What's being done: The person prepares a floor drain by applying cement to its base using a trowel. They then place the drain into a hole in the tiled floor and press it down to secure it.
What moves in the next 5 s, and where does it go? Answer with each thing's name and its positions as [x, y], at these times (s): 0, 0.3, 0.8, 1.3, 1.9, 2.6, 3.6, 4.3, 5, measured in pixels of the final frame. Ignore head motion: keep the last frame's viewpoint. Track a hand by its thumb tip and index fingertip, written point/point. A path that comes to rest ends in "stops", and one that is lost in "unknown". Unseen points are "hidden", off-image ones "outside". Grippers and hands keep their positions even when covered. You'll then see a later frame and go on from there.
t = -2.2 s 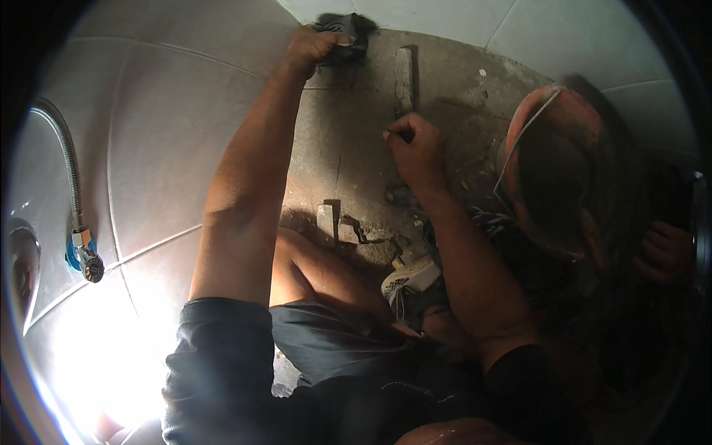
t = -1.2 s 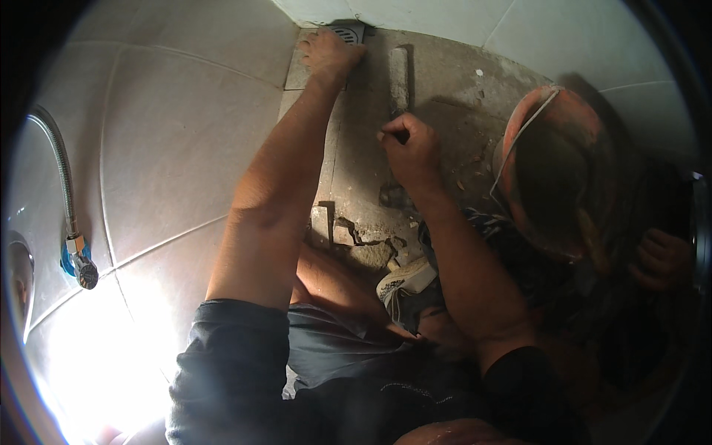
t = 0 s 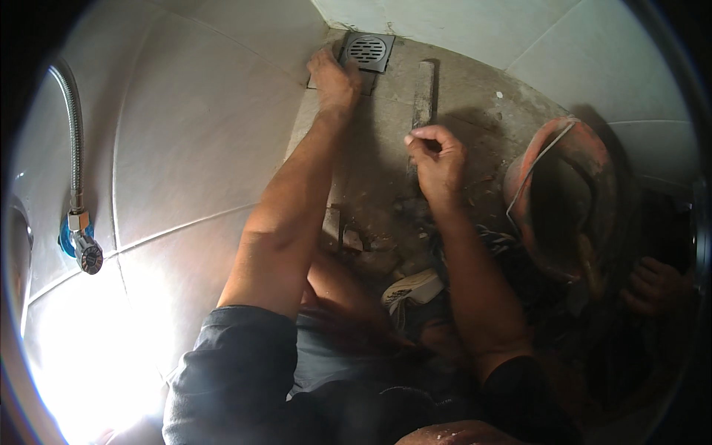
left hand: [362, 59]/[336, 42] [338, 79]/[336, 68] [356, 84]/[359, 69] [378, 91]/[378, 72] [379, 91]/[377, 72] [378, 90]/[376, 72] [367, 86]/[359, 64] [357, 88]/[348, 63] [374, 89]/[377, 72]
right hand: [409, 135]/[414, 136] [432, 95]/[432, 87] [396, 47]/[395, 43] [394, 49]/[397, 38] [395, 50]/[395, 40] [403, 49]/[393, 40] [404, 49]/[394, 39] [404, 51]/[393, 41] [400, 53]/[393, 42]

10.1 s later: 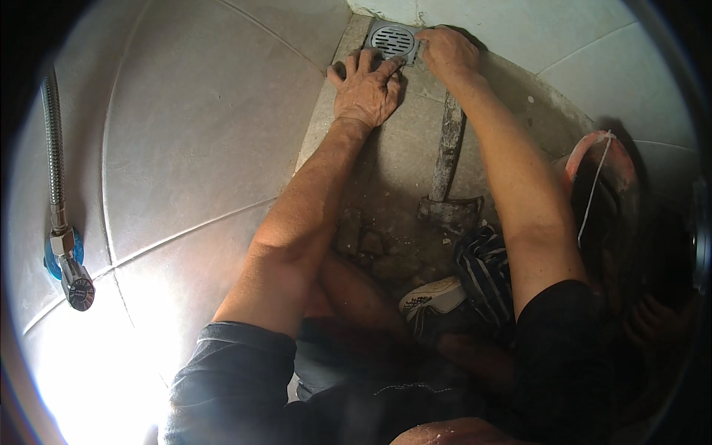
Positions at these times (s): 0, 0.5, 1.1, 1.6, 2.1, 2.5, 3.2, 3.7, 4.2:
left hand: [396, 79]/[398, 61] [395, 79]/[398, 61] [364, 91]/[356, 95] [364, 230]/[357, 198] [366, 208]/[367, 201] [370, 231]/[375, 207] [376, 236]/[382, 220] [382, 234]/[385, 222] [380, 231]/[383, 219]
right hand: [427, 45]/[418, 35] [426, 45]/[418, 36] [449, 163]/[444, 159] [529, 326]/[532, 307] [597, 397]/[608, 384] [625, 364]/[635, 347] [581, 168]/[575, 170] [566, 155]/[560, 146] [641, 239]/[623, 202]

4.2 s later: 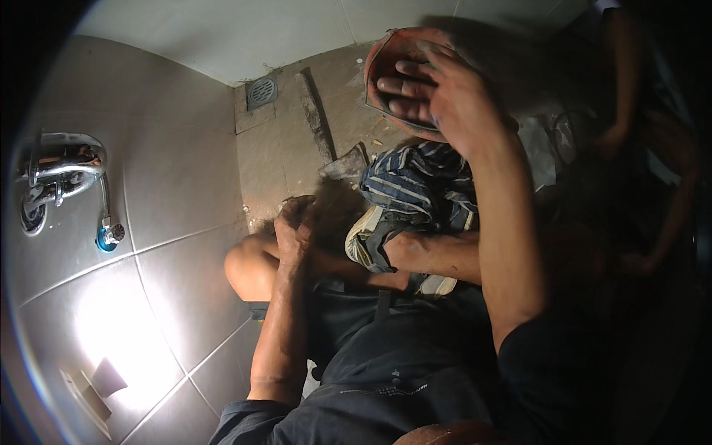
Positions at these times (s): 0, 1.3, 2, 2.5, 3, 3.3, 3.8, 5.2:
left hand: [311, 207]/[312, 201] [314, 206]/[313, 201] [319, 203]/[319, 198] [320, 202]/[320, 197] [352, 180]/[337, 159] [407, 141]/[361, 113] [402, 140]/[362, 113] [278, 143]/[268, 137]
right hand: [430, 53]/[412, 53] [414, 101]/[411, 104] [416, 89]/[417, 90] [417, 89]/[418, 90] [419, 95]/[420, 93] [414, 103]/[416, 94] [417, 106]/[414, 101] [300, 73]/[280, 79]

